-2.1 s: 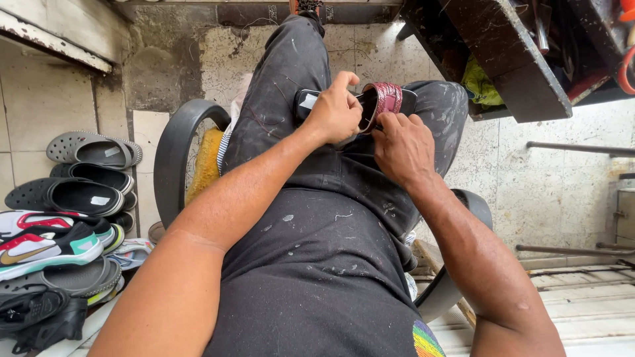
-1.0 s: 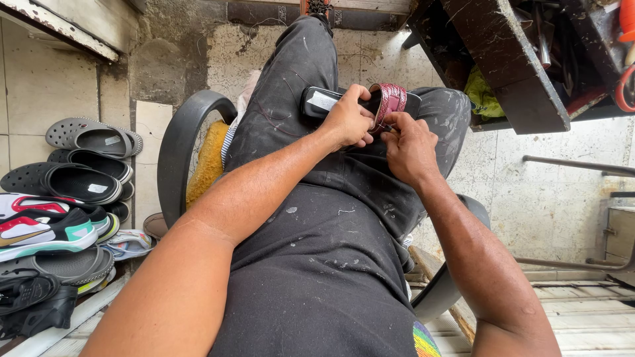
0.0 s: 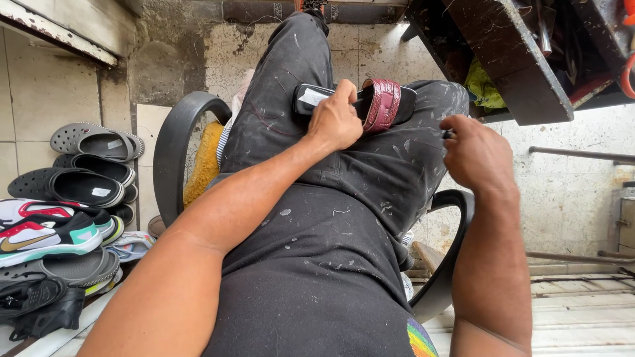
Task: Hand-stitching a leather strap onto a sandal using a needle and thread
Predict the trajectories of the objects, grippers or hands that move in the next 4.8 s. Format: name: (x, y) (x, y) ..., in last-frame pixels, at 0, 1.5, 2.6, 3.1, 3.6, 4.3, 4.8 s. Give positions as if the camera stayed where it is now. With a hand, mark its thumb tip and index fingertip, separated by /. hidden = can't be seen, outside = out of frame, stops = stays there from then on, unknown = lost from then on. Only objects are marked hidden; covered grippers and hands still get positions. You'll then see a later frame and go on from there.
wooden-handled stitching awl: (449, 134) (432, 107) (424, 111) (426, 113) (433, 109) (451, 105) (441, 112)
thin dark red thread: (268, 114) (350, 93) (355, 95) (353, 97) (351, 99) (270, 102) (258, 107)
left hand: (349, 115)/(354, 103) (323, 75)/(328, 57) (332, 76)/(340, 61) (332, 78)/(360, 60) (326, 71)/(336, 52) (122, 84)/(115, 64) (146, 71)/(139, 45)
right hand: (446, 145)/(441, 131) (408, 113)/(428, 108) (401, 112)/(418, 111) (405, 115)/(421, 112) (411, 112)/(427, 109) (430, 111)/(446, 105) (420, 115)/(450, 75)

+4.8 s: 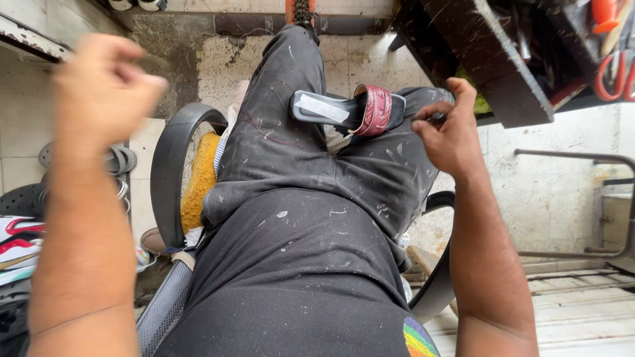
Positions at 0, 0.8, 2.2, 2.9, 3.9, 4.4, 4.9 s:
wooden-handled stitching awl: (437, 119) hidden (389, 219) stops
thin dark red thread: (260, 119) (268, 134) (277, 137) (278, 133) (277, 138) (277, 140) (270, 139)
left hand: (151, 87)/(144, 61) (386, 170)/(385, 173) (375, 189)/(377, 194) (366, 198)/(373, 173) (411, 132)/(410, 134) (401, 129)/(400, 126) (386, 119)/(378, 139)
right hand: (417, 123)/(444, 85) (386, 183)/(383, 175) (445, 190)/(436, 193) (459, 163)/(467, 157) (425, 134)/(429, 119) (387, 142)/(388, 125) (395, 138)/(391, 139)

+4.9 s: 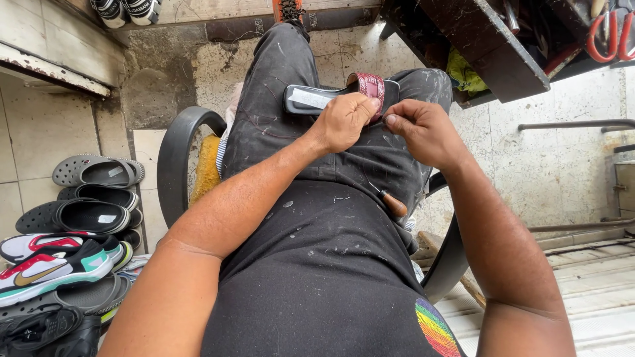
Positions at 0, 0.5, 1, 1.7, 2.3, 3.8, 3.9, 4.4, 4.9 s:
left hand: (377, 100)/(371, 121) (379, 122)/(380, 120) (376, 113)/(379, 118) (382, 126)/(383, 132) (376, 140)/(377, 144) (380, 125)/(386, 132) (381, 128)/(386, 133) (375, 125)/(377, 131) (368, 122)/(369, 130)
right hand: (388, 118)/(385, 119) (379, 121)/(380, 121) (385, 131)/(386, 135) (390, 129)/(388, 134) (386, 134)/(388, 136) (391, 134)/(391, 136) (389, 134)/(391, 136) (392, 129)/(394, 129) (373, 146)/(388, 108)

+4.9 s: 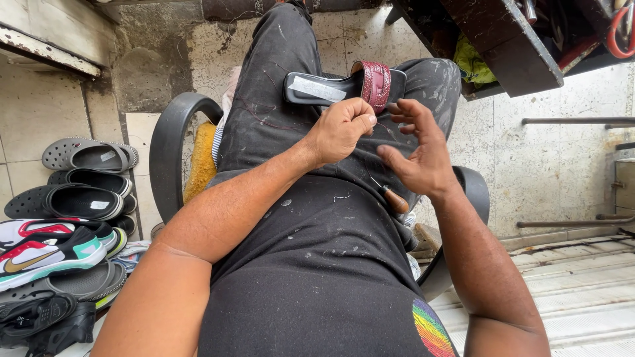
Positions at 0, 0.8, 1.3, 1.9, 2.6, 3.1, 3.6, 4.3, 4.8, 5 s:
thin dark red thread: (268, 122) (269, 122) (270, 122) hidden hidden (270, 109) (269, 118) stops
left hand: (373, 116)/(373, 125) (371, 112)/(367, 123) (376, 122)/(376, 128) (370, 115)/(368, 121) (377, 127)/(377, 132) (394, 120)/(396, 123) (386, 126)/(388, 128) (388, 126)/(400, 128) (388, 126)/(391, 128) (379, 118)/(381, 121)
right hand: (378, 143)/(396, 103) (380, 139)/(400, 99) (381, 127)/(382, 126) (377, 121)/(377, 118) (389, 126)/(386, 122) (404, 119)/(405, 119) (392, 128)/(391, 127) (400, 126)/(402, 129) (394, 128)/(396, 128) (401, 123)/(402, 122)

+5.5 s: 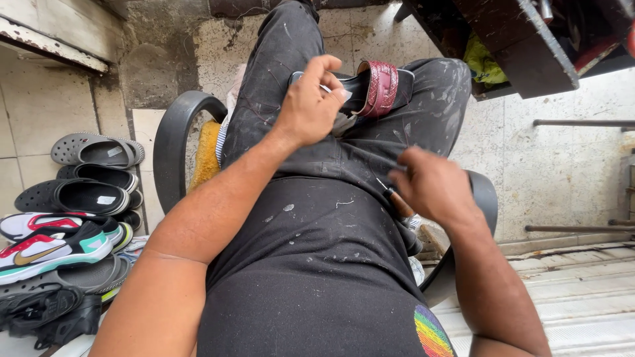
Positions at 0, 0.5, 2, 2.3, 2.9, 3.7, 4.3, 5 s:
wooden-handled stitching awl: (398, 201) (390, 196) (463, 112) (453, 113) (450, 93) (395, 110) (390, 110) hidden
thin dark red thread: (260, 111) (264, 112) (473, 92) (404, 99) (265, 113) (271, 109) stops
left hand: (341, 94)/(340, 68) (341, 107)/(345, 88) (509, 55)/(535, 26) (562, 42)/(585, 19) (365, 99)/(367, 75) (364, 104)/(365, 74) stops
right hand: (397, 170)/(401, 167) (407, 208)/(394, 189) (464, 118)/(480, 110) (451, 123)/(460, 100) (441, 100)/(443, 77) (392, 120)/(380, 106) (389, 119)/(378, 107) (379, 113)/(381, 116)

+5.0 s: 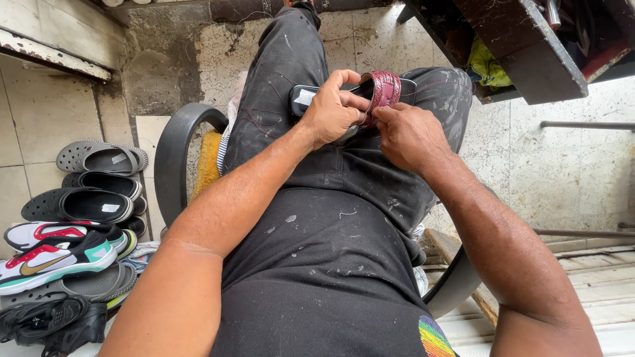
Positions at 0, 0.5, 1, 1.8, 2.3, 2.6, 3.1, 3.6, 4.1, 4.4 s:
wooden-handled stitching awl: hidden hidden hidden (382, 121) (381, 120) (383, 119) (402, 128) (437, 122) (416, 114) (415, 114)
thin dark red thread: (270, 119) (269, 119) (269, 122) (265, 120) (266, 118) (265, 117) (274, 129) (347, 121) (352, 119) (351, 119)
left hand: (361, 117)/(364, 84) (364, 117)/(361, 80) (358, 112)/(354, 77) (355, 114)/(352, 94) (360, 115)/(353, 94) (358, 115)/(351, 94) (354, 110)/(354, 98) (312, 107)/(315, 86) (335, 107)/(331, 82) (316, 112)/(321, 93)
right hand: (380, 122)/(381, 125) (374, 120)/(376, 118) (375, 124)/(381, 111) (378, 125)/(373, 113) (377, 125)/(371, 113) (377, 126)/(374, 113) (401, 135)/(395, 126) (417, 122)/(421, 122) (398, 116)/(411, 109) (393, 117)/(407, 112)

